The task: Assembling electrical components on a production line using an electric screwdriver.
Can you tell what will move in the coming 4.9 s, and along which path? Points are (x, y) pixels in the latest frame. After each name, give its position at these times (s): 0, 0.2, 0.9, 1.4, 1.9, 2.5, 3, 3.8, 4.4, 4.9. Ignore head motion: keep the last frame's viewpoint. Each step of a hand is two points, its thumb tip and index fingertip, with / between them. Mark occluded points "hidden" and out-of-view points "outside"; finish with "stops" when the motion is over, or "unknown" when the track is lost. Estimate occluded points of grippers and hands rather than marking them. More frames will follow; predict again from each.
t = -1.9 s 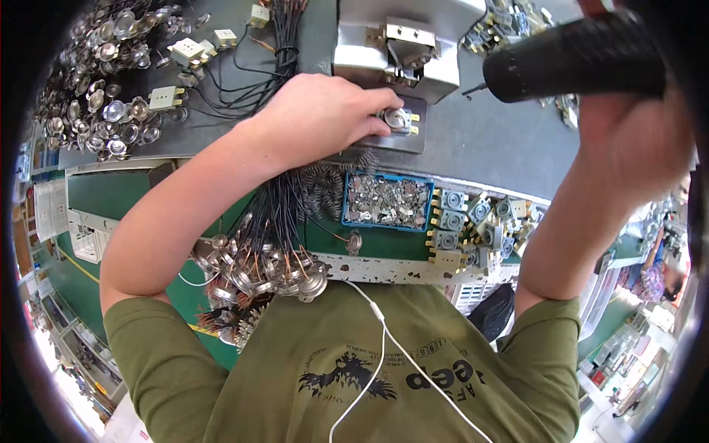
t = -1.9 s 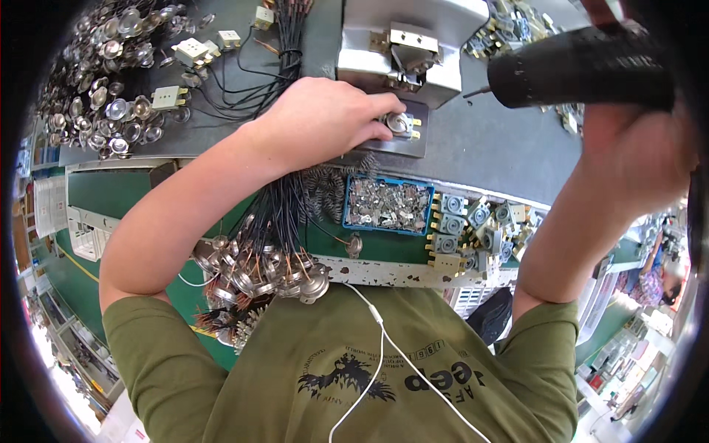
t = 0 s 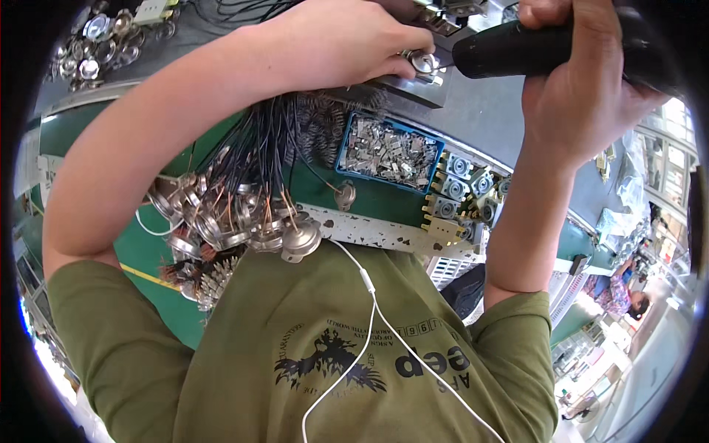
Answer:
black electric screwdriver: (559, 50) (547, 43) (571, 68) (621, 40) (616, 9) (614, 15) (604, 59) (574, 22) outside outside
left hand: (407, 72)/(414, 51) (401, 82)/(403, 62) (398, 130)/(405, 123) (398, 171)/(401, 164) (390, 175)/(399, 170) (396, 159)/(411, 151) (399, 76)/(394, 64) (389, 80)/(385, 69) (386, 74)/(388, 54) (384, 80)/(381, 62)
right hand: outside outside (583, 5)/outside unknown

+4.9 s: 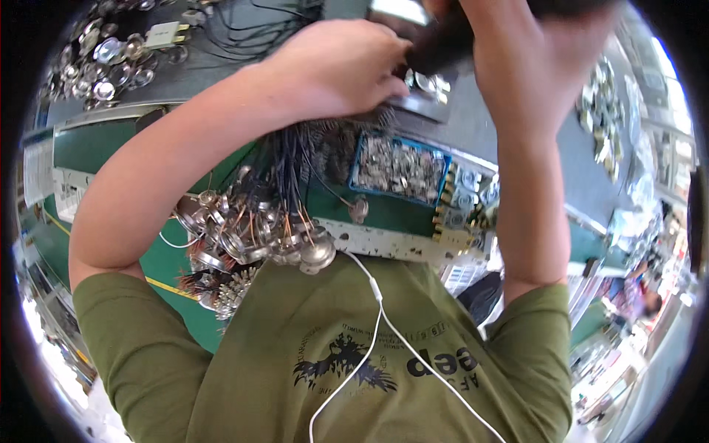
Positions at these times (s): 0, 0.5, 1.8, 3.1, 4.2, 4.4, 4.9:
black electric screwdriver: (493, 13) (572, 20) stops
thermostat body with round metal cap: (427, 83) (422, 94) outside stops
thermostat body with brass terminals: (468, 179) (468, 179) (432, 74) hidden hidden (426, 79) (426, 79)
left hand: (392, 92)/(388, 72) (393, 106)/(419, 88) (335, 42)/(341, 24) (351, 48)/(350, 28) (317, 18)/outside (303, 16)/outside (295, 51)/(309, 29)
right hand: outside (571, 104)/(597, 85) (439, 93)/(435, 65) (385, 69)/(383, 64) (376, 98)/(370, 62) (336, 152)/(299, 135) (466, 162)/(484, 132)

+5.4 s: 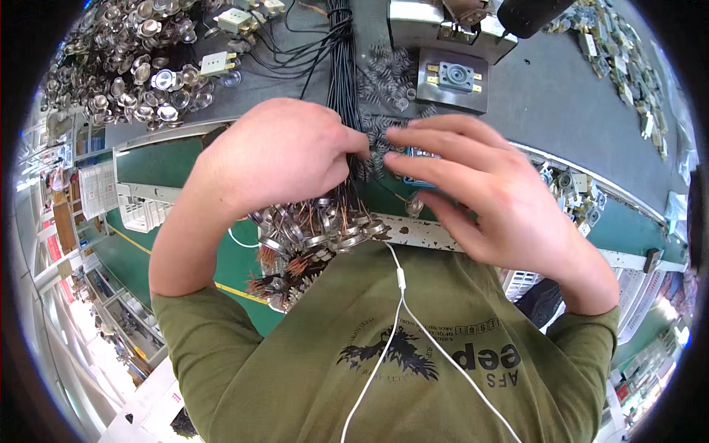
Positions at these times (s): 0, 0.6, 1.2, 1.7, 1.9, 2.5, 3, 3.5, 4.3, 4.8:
bundle of black leads with metal discs: (343, 116) (334, 120) (328, 130) (336, 133) (337, 135) (306, 115) (306, 115) (298, 122) (308, 123) (304, 120)
metal sensor disc on black lead: (414, 206) (442, 217) (480, 194) stops
left hand: (333, 159)/(345, 154) (311, 158)/(314, 157) (303, 155)/(306, 153) (292, 146)/(299, 142) (303, 145)/(320, 134) (293, 173)/(295, 166) (289, 159)/(295, 156) (281, 155)/(295, 146) (319, 152)/(282, 101) (287, 158)/(281, 104)
right hand: (436, 195)/(401, 155) (367, 156)/(378, 148) (341, 104)/(362, 112) (356, 90)/(364, 93) (364, 102)/(367, 91) (435, 109)/(387, 32) (320, 111)/(334, 111) (344, 100)/(351, 111) (344, 131)/(346, 123) (360, 119)/(353, 104)

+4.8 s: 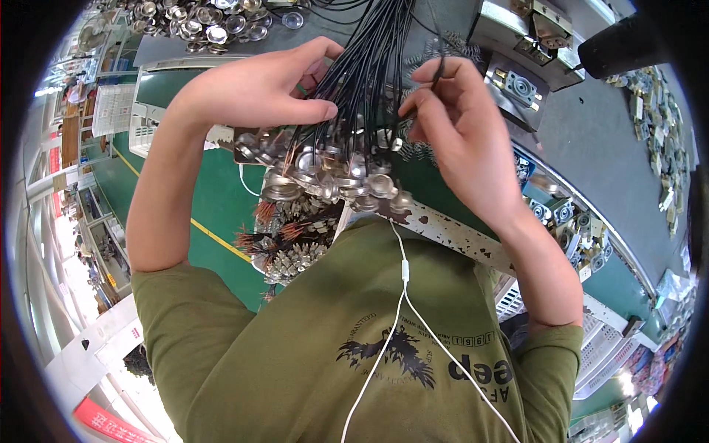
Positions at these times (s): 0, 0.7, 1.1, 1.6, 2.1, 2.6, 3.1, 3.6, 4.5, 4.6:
bundle of black leads with metal discs: (360, 78) (358, 65) (360, 63) (355, 70) (349, 66) (349, 72) (325, 69) (348, 71) (354, 68) (354, 68)
left hand: (331, 110)/(337, 57) (333, 103)/(338, 57) (344, 97)/(349, 67) (363, 109)/(353, 95) (340, 112)/(357, 69) (342, 111)/(357, 87) (347, 90)/(344, 88) (348, 165)/(339, 144) (338, 150)/(335, 122) (343, 151)/(340, 121)
right hand: (420, 93)/(416, 77) (430, 90)/(426, 66) (409, 86)/(406, 56) (382, 98)/(381, 48) (412, 108)/(406, 46) (406, 109)/(392, 56) (416, 124)/(414, 100) (404, 127)/(404, 101) (415, 123)/(417, 107) (419, 117)/(419, 101)

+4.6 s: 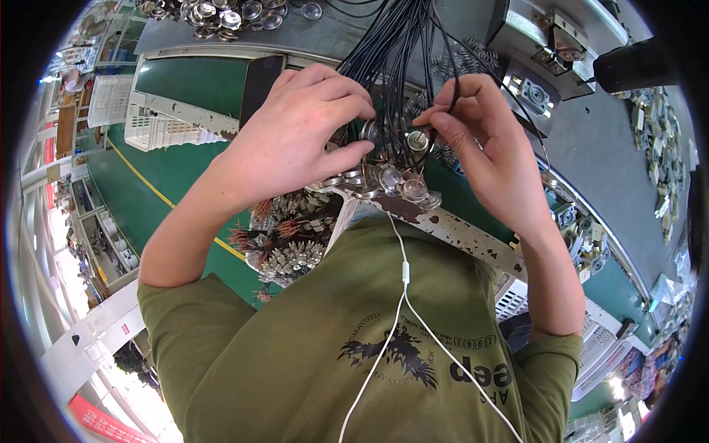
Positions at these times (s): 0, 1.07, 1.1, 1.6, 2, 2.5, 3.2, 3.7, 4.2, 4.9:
bundle of black leads with metal discs: (374, 64) (382, 59) (380, 58) (368, 65) (384, 67) (371, 115) stops
metal sensor disc on black lead: hidden (571, 173) (575, 170) (483, 207) (456, 209) (461, 211) (526, 205) (558, 194) (563, 161) (565, 126)
metal sensor disc on black lead: hidden hidden hidden (447, 197) (419, 197) (430, 203) hidden hidden (480, 190) (480, 190)
left hand: (362, 147)/(360, 116) (365, 147)/(379, 120) (362, 144)/(375, 118) (356, 136)/(360, 114) (362, 115)/(366, 94) (148, 203)/(151, 181) (425, 38)/(463, 20) (442, 111)/(471, 97) (504, 118)/(513, 106) (521, 97)/(524, 82)
right hand: (442, 118)/(443, 102) (468, 138)/(463, 63) (473, 137)/(470, 55) (480, 138)/(482, 74) (470, 137)/(451, 119) (477, 134)/(449, 117) (512, 144)/(494, 116) (554, 130)/(517, 96) (549, 159)/(537, 135) (574, 131)/(549, 99)

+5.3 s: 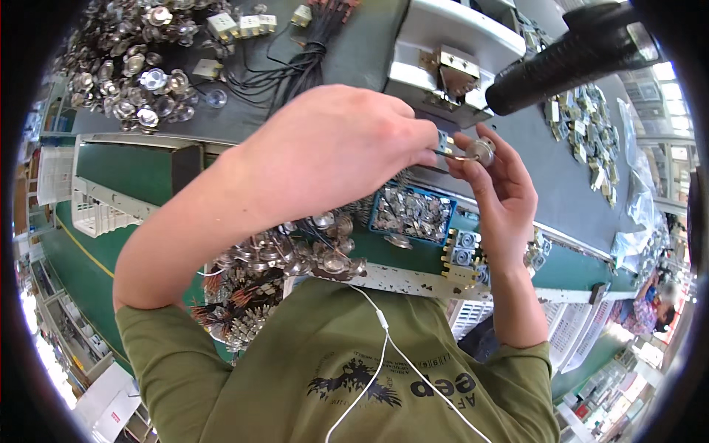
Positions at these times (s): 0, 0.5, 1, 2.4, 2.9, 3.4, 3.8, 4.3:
black electric screwdriver: (571, 61) (571, 61) (571, 61) (571, 61) (544, 80) (589, 103) (586, 73) (534, 27)
metal sensor disc on black lead: (480, 152) (460, 163) (470, 164) (443, 134) (430, 139) stops
left hand: (419, 160)/(402, 147) (406, 159)/(403, 144) (401, 160)/(404, 152) (428, 144)/(450, 120) (411, 149)/(426, 127) (414, 151)/(424, 130) (409, 149)/(426, 132) (410, 146)/(429, 131)
right hand: (469, 161)/(473, 123) (466, 172)/(453, 142) (458, 187)/(458, 157) (487, 165)/(500, 127) (636, 135)/(657, 91) (641, 60)/(625, 23) (599, 21)/(585, 14) unknown

